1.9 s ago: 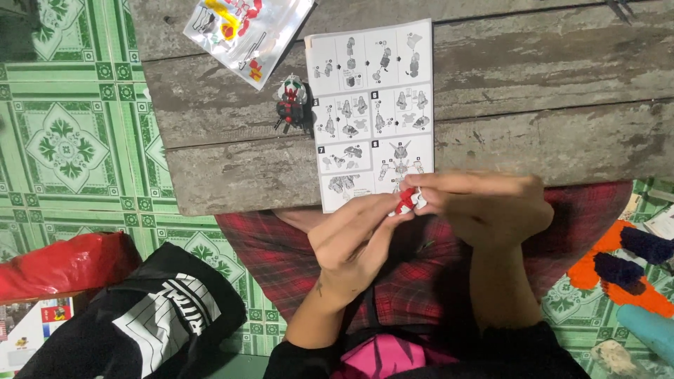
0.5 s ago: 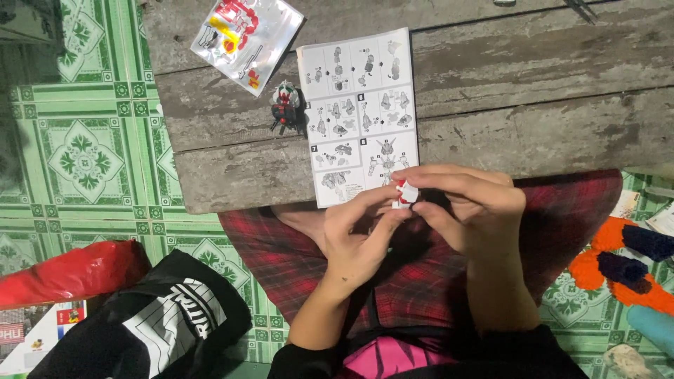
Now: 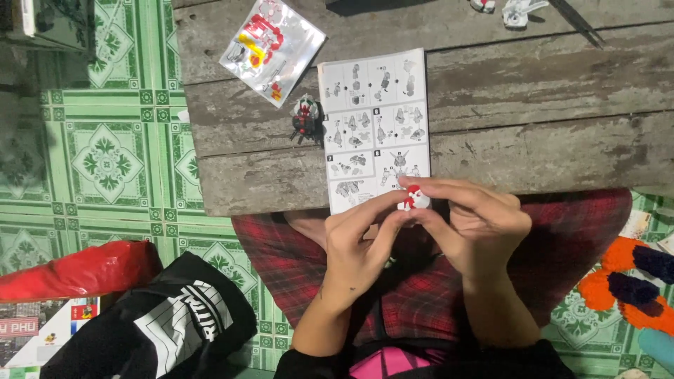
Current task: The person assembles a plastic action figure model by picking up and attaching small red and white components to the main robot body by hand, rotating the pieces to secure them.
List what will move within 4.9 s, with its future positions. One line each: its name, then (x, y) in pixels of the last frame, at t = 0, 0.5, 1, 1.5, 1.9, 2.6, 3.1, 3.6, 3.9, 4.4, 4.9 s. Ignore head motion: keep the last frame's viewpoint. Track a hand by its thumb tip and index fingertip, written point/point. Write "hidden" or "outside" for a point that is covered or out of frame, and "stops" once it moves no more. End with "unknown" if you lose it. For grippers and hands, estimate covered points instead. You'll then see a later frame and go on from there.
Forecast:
robot figure head and torso: (304, 119) (310, 116) (369, 190) (380, 199) (380, 194) (381, 192) (385, 189) (368, 203) (363, 210) (358, 227) (356, 239)
red and white robot arm: (413, 198) (419, 184) (399, 201) (406, 202) (408, 196) (410, 191) (411, 191) (395, 207) (384, 225) (379, 244) (380, 259)
left hand: (408, 220)/(399, 187) (311, 135)/(298, 114) (373, 212)/(356, 192) (388, 214)/(367, 196) (394, 211)/(371, 196) (394, 207)/(374, 195) (398, 203)/(377, 191) (394, 221)/(355, 186) (381, 230)/(354, 189) (378, 245)/(344, 221) (370, 261)/(336, 231)
right hand: (409, 213)/(425, 189) (423, 197)/(439, 173) (394, 214)/(409, 199) (401, 209)/(413, 199) (401, 205)/(415, 194) (404, 197)/(414, 194) (405, 196)/(410, 193) (393, 210)/(400, 204) (388, 226)/(390, 227) (387, 249)/(392, 252) (388, 265)/(398, 267)

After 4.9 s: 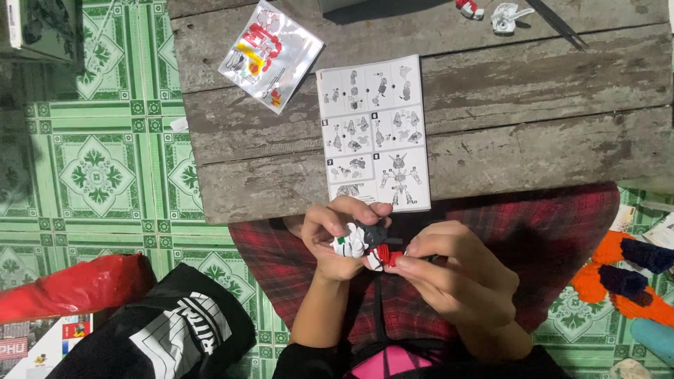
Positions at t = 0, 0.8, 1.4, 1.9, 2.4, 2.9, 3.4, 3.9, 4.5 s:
robot figure head and torso: (359, 238) (360, 244) (365, 231) (361, 219) (376, 186) (390, 199) (398, 201) (333, 129) (345, 128)
red and white robot arm: (382, 257) (393, 242) (396, 227) (394, 213) (408, 190) (412, 201) (419, 203) (360, 129) (374, 125)
red and white robot arm: (470, 8) (470, 8) (470, 8) (470, 8) (470, 8) (470, 8) (470, 8) (470, 8) (456, 42)
left hand: (372, 260)/(337, 232) (388, 248)/(384, 227) (394, 236)/(390, 213) (387, 225)/(388, 201) (387, 216)/(377, 178) (405, 224)/(403, 186) (410, 225)/(412, 185) (336, 143)/(318, 99) (359, 141)/(338, 82)
right hand: (390, 262)/(400, 264) (398, 247)/(407, 234) (406, 228)/(413, 225) (394, 216)/(402, 209) (401, 216)/(415, 199) (413, 217)/(428, 202) (421, 217)/(436, 204) (511, 61)/(517, 43) (463, 53)/(459, 36)

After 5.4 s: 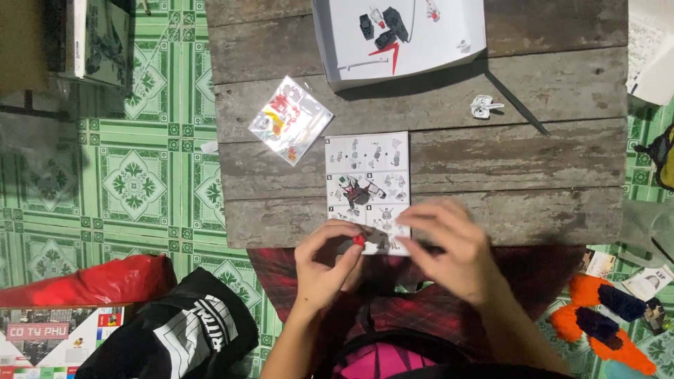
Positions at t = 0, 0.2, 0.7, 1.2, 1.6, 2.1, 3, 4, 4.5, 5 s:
red and white robot arm: (358, 241) (343, 242) (319, 231) (331, 216) (329, 214) (352, 238) (369, 303) (354, 294) (354, 295) (356, 287)
small white shoulder armor piece: hidden hidden hidden hidden hidden (399, 205) (388, 285) (375, 285) (376, 283) (375, 278)
left hand: (363, 242)/(359, 233) (347, 242)/(343, 235) (319, 240)/(318, 225) (333, 226)/(334, 212) (331, 224)/(331, 209) (357, 247)/(351, 233) (374, 308)/(364, 293) (364, 296)/(362, 284) (365, 295)/(362, 285) (366, 290)/(362, 282)
right hand: (402, 231)/(399, 221) (423, 168)/(419, 161) (443, 4)/outside (455, 46)/(452, 44) (429, 59)/(415, 43) (412, 219)/(405, 202) (393, 300)/(401, 288) (383, 289)/(382, 283) (375, 289)/(376, 277) (382, 284)/(382, 285)

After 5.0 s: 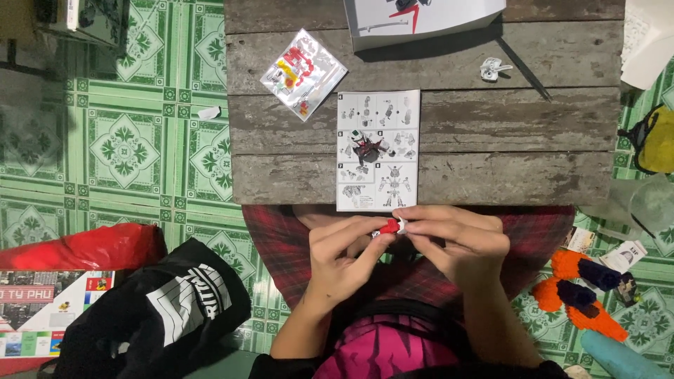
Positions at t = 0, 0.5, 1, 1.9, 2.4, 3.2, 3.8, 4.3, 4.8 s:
robot figure head and torso: (365, 147) (365, 147) (365, 147) (365, 147) (368, 146) (386, 173) (384, 180) (383, 186) (390, 182)
red and white robot arm: (385, 147) (385, 147) (385, 147) (385, 147) (388, 149) (411, 185) (411, 188) (404, 204) (409, 188)
red and white robot arm: (388, 227) (390, 227) (394, 225) (384, 222) (334, 184) (362, 181) (369, 190) (366, 191) (362, 191)
small white shoulder armor piece: (401, 224) (401, 225) (404, 223) (395, 218) (340, 179) (369, 180) (372, 185) stops
left hand: (394, 234)/(391, 225) (396, 229)/(396, 222) (397, 227)/(400, 223) (393, 228)/(390, 215) (343, 187)/(340, 176) (371, 192)/(359, 175) (372, 193)/(365, 179) (371, 193)/(370, 182) (373, 197)/(357, 187)
right hand: (406, 231)/(409, 229) (399, 223)/(403, 227) (399, 220)/(407, 225) (395, 226)/(399, 225) (376, 159)/(369, 127) (382, 186)/(396, 170) (389, 184)/(410, 176) (386, 198)/(406, 186) (394, 195)/(411, 179)

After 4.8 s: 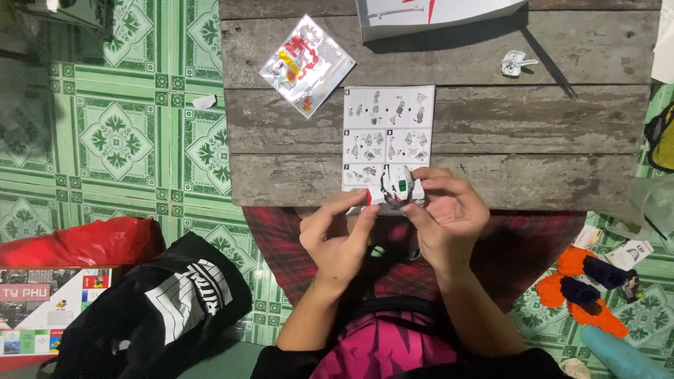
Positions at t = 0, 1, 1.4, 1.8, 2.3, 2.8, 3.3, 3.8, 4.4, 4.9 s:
robot figure head and torso: (397, 185) (403, 180) (402, 180) (405, 183) (401, 163) (391, 146) stops
red and white robot arm: (417, 192) (427, 184) (427, 186) (429, 190) (420, 180) (405, 166) stops
red and white robot arm: (368, 198) (380, 206) (378, 203) (380, 202) (377, 207) (379, 231) (397, 267) (409, 286) (402, 261) (402, 223)
small white shoulder armor piece: (376, 195) (384, 190) (382, 186) (382, 190) (383, 197) (393, 228) (410, 260) (412, 281) (404, 260) (412, 222)
left hand: (379, 204)/(363, 194) (361, 212)/(374, 192) (368, 206)/(373, 182) (367, 210)/(372, 187) (372, 215)/(369, 191) (382, 234)/(385, 221) (404, 267)/(400, 260) (402, 295)/(400, 288) (398, 272)/(395, 266) (388, 192)/(384, 172)
right hand: (401, 203)/(420, 186) (414, 191)/(426, 174) (414, 190)/(426, 174) (417, 195)/(428, 179) (402, 179)/(417, 168) (397, 223)/(393, 208) (403, 263)/(404, 253) (406, 292)/(414, 269) (399, 272)/(402, 253) (408, 233)/(413, 211)

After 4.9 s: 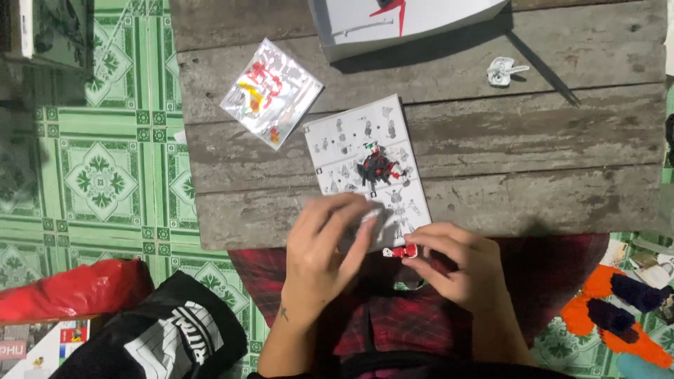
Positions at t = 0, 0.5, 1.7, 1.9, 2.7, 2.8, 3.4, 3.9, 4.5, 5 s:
robot figure head and torso: (374, 165) (374, 165) (374, 165) (374, 165) (374, 165) (374, 165) (374, 165) (370, 187) (375, 248) (374, 240)
red and white robot arm: (396, 174) (396, 174) (396, 174) (396, 174) (396, 174) (396, 174) (396, 174) (380, 222) (391, 240) (387, 242)
red and white robot arm: (399, 252) (397, 241) (400, 274) (398, 278) (403, 296) (403, 297) (377, 237) (396, 222) (392, 251) (392, 248)
small white shoulder armor piece: (411, 251) (406, 241) (412, 271) (411, 274) (414, 293) (414, 295) (384, 231) (399, 217) (393, 256) (394, 252)
left hand: (375, 222)/(368, 201) (362, 178)/(355, 152) (403, 284)/(400, 267) (402, 291)/(397, 275) (403, 307)/(401, 291) (403, 308)/(401, 293) (349, 197)/(341, 161) (364, 203)/(359, 173) (384, 271)/(360, 249) (382, 259)/(353, 239)
right hand: (407, 263)/(410, 239) (401, 255)/(401, 230) (402, 285)/(421, 260) (406, 291)/(420, 266) (407, 308)/(419, 288) (405, 308)/(418, 289) (383, 233)/(383, 224) (395, 224)/(396, 217) (388, 263)/(396, 248) (393, 259)/(397, 246)

